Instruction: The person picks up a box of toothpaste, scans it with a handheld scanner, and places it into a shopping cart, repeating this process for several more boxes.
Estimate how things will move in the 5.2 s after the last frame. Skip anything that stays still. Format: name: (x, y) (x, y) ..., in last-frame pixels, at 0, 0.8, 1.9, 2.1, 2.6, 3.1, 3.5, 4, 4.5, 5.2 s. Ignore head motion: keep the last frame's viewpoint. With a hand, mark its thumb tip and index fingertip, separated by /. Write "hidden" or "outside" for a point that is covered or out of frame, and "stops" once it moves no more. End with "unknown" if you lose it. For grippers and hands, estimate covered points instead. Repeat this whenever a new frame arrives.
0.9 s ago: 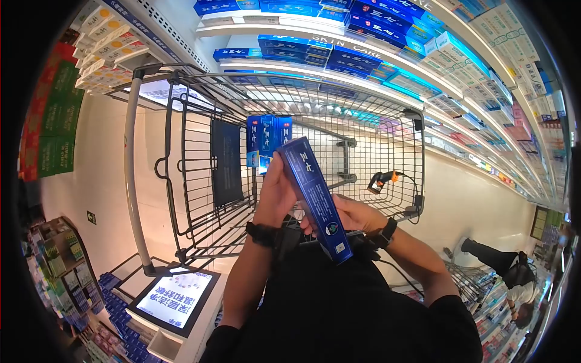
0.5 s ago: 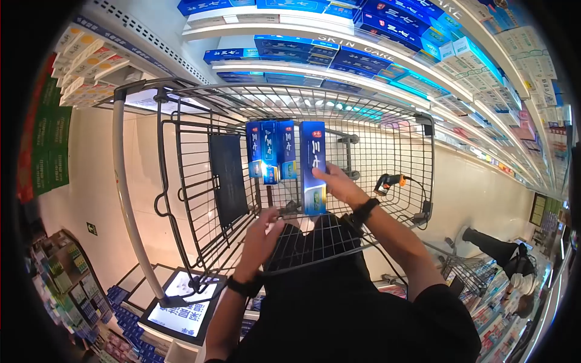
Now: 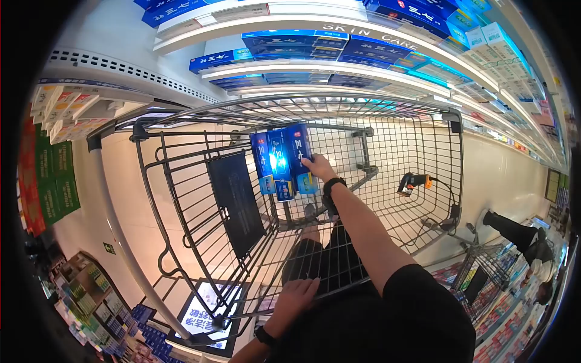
blue toothpaste box: hidden (435, 1) (435, 1) (435, 1) (434, 1) (461, 26) (502, 219) (479, 235) (478, 283) (448, 304)
left hand: (316, 299)/(318, 279) (323, 301)/(324, 284) (345, 284)/(340, 275) (346, 284)/(339, 275) (346, 283)/(341, 275) (355, 290)/(352, 267) (462, 245)/(422, 192) (448, 251)/(440, 227) (438, 293)/(436, 264) (394, 320)/(399, 283)
right hand: (301, 160)/(309, 162) (388, 168)/(378, 145) (446, 32)/(440, 23) (446, 31)/(440, 23) (444, 33)/(438, 21) (469, 48)/(471, 29) (509, 202)/(515, 186) (522, 224)/(527, 198) (505, 260)/(492, 230) (480, 280)/(479, 251)

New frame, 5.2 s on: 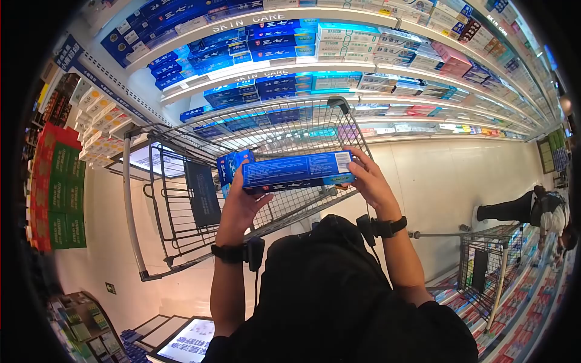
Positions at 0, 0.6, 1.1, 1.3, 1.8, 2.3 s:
blue toothpaste box: (298, 171) (306, 178) (304, 185) (302, 184) (294, 200) (251, 166)
left hand: (241, 173)/(251, 162) (245, 173)/(262, 165) (244, 176)/(254, 165) (250, 183)/(255, 165) (262, 189)/(266, 168) (281, 236)/(271, 220)
right hand: (350, 162)/(344, 148) (362, 171)/(354, 160) (373, 162)/(364, 182) (371, 160)/(361, 170) (316, 210)/(310, 206) (251, 174)/(259, 179)

